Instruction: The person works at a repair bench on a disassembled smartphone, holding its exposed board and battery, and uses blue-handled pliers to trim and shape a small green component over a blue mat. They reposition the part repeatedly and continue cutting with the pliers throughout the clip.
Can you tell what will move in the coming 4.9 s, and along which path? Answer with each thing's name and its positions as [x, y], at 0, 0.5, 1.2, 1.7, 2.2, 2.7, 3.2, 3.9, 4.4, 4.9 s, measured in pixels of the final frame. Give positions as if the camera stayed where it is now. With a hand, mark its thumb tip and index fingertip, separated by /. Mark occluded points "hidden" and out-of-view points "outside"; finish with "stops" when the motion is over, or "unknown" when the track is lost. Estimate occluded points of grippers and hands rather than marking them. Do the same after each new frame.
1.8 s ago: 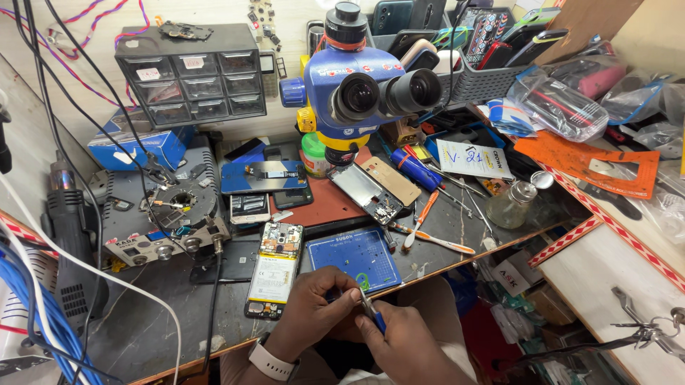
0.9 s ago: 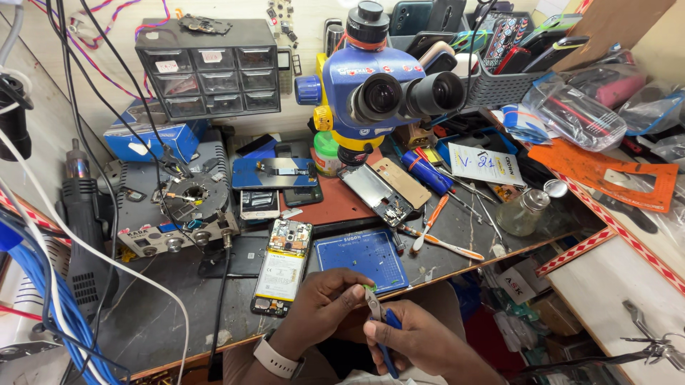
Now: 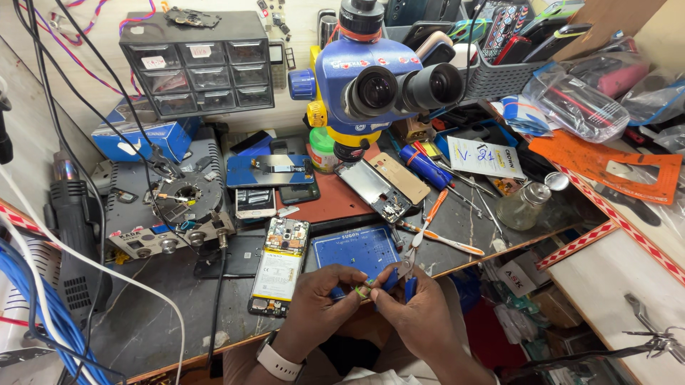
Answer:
blue-handled cutting pliers: [404, 275] [396, 277] [374, 314] [405, 279] [401, 283] [402, 287] [402, 284] [395, 284] [391, 283] [397, 286]
left hand: [362, 292]/[362, 280] [358, 292]/[356, 278] [355, 282]/[352, 272] [363, 294]/[359, 283] [365, 296]/[355, 285] [369, 300]/[368, 291] [367, 298]/[369, 287] [356, 296]/[353, 293] [356, 291]/[351, 289] [360, 293]/[354, 285]
right hand: [374, 293]/[378, 287] [369, 296]/[373, 287] [360, 336]/[355, 327] [374, 297]/[380, 293] [373, 303]/[379, 291] [375, 302]/[380, 292] [376, 299]/[380, 290] [370, 303]/[375, 293] stops

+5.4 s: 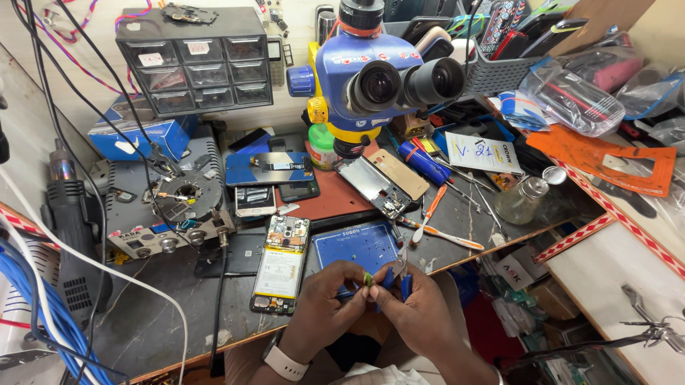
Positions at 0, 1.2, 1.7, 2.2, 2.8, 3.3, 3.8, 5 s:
blue-handled cutting pliers: [399, 276] [366, 319] stops
small green wire component: [367, 279] [352, 275] [350, 277] [349, 282] [350, 282] [354, 277] stops
left hand: [365, 291]/[363, 277] [351, 279]/[349, 246] [351, 280]/[350, 247] [354, 284]/[353, 250] stops
right hand: [372, 290]/[376, 284] [353, 340]/[348, 330] [357, 333]/[354, 331] [358, 336]/[357, 333] stops

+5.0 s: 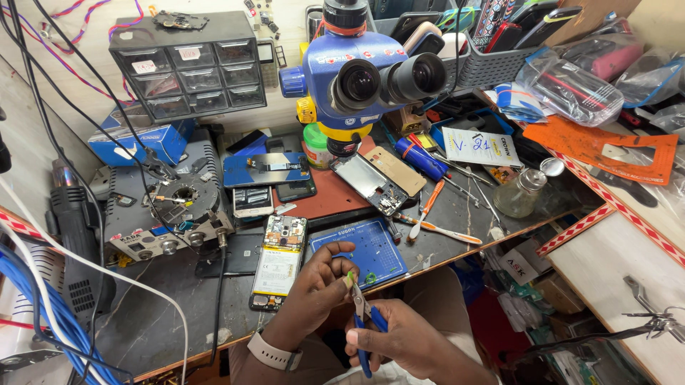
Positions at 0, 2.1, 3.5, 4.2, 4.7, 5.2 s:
blue-handled cutting pliers: [365, 314] [406, 356] [362, 318] [381, 274] [388, 270] [391, 266]
small green wire component: [351, 277] [347, 272] [349, 283] [346, 291] [365, 288] [366, 288]
left hand: [350, 280]/[354, 249] [347, 273]/[347, 247] [349, 282]/[343, 251] [348, 288]/[347, 282] [365, 302]/[358, 289] [362, 295]/[360, 288]
right hand: [353, 332]/[357, 332] [410, 367]/[381, 358] [372, 319]/[351, 325] [354, 297]/[362, 276] [368, 290]/[372, 275] [370, 291]/[372, 274]

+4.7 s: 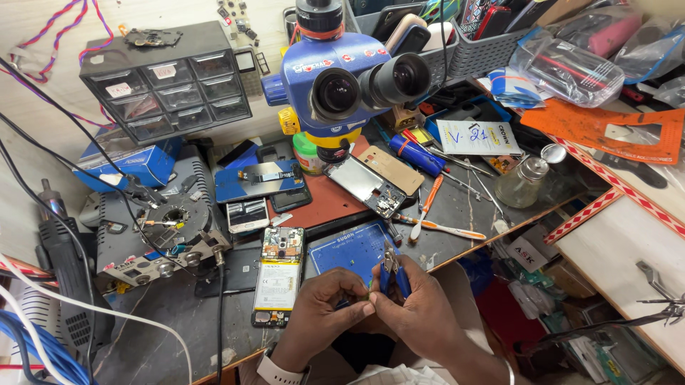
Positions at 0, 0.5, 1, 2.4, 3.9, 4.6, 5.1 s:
left hand: [371, 308]/[363, 295] [367, 301]/[364, 294] [363, 300]/[363, 296] [363, 297]/[358, 289] [379, 304]/[367, 281] [364, 291]/[362, 288] [371, 297]/[367, 287]

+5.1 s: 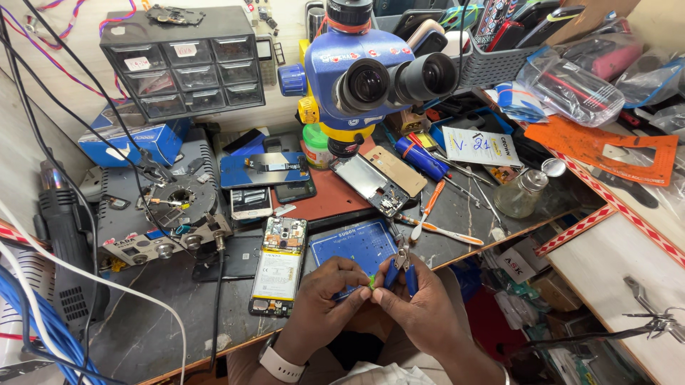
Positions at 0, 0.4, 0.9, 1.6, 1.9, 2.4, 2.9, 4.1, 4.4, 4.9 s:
blue-handled cutting pliers: [401, 269] [419, 256] [394, 299] [377, 310] [378, 306] [398, 278] [397, 273] [399, 261] [375, 309] [368, 308]
small green wire component: [371, 284] [365, 281] [357, 272] [362, 280] [365, 284] [368, 288] [371, 287] [363, 275] [353, 267] [353, 271]
left hand: [369, 293]/[366, 284] [359, 286]/[361, 284] [356, 274]/[352, 274] [357, 282]/[354, 280] [359, 287]/[358, 281] [360, 294]/[351, 291] [366, 295]/[355, 274] [355, 277]/[359, 271] [350, 270]/[354, 264] [346, 274]/[349, 270]
right hand: [375, 293]/[381, 273] [390, 281]/[396, 261] [374, 329]/[377, 292] [360, 340]/[360, 295] [360, 334]/[362, 295] [373, 298]/[376, 284] [373, 293]/[377, 278] [383, 275]/[381, 262] [371, 330]/[360, 313] [366, 329]/[351, 315]

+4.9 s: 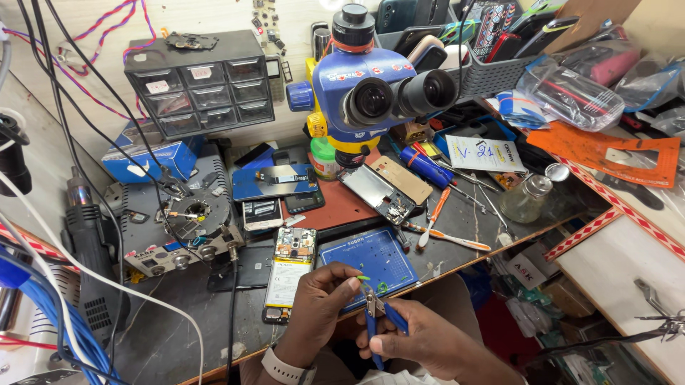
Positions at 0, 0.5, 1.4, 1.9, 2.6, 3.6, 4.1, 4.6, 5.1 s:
small green wire component: [363, 279] [364, 281] [365, 288] [366, 288] [368, 287] [367, 288] [371, 291] [372, 282] [370, 283]
left hand: [356, 282]/[358, 278] [356, 284]/[359, 280] [357, 291]/[358, 289] [358, 291]/[359, 290] [361, 288]/[361, 289] [363, 288]/[361, 288] [373, 293]/[368, 282] [366, 290]/[366, 282] [365, 292]/[357, 286]
right hand: [378, 336]/[362, 322] [379, 335]/[367, 321] [381, 341]/[373, 332] [380, 341]/[374, 333] [378, 339]/[378, 331] [368, 329]/[371, 331] [375, 318]/[374, 299] [374, 311]/[371, 317] [370, 328]/[377, 326]

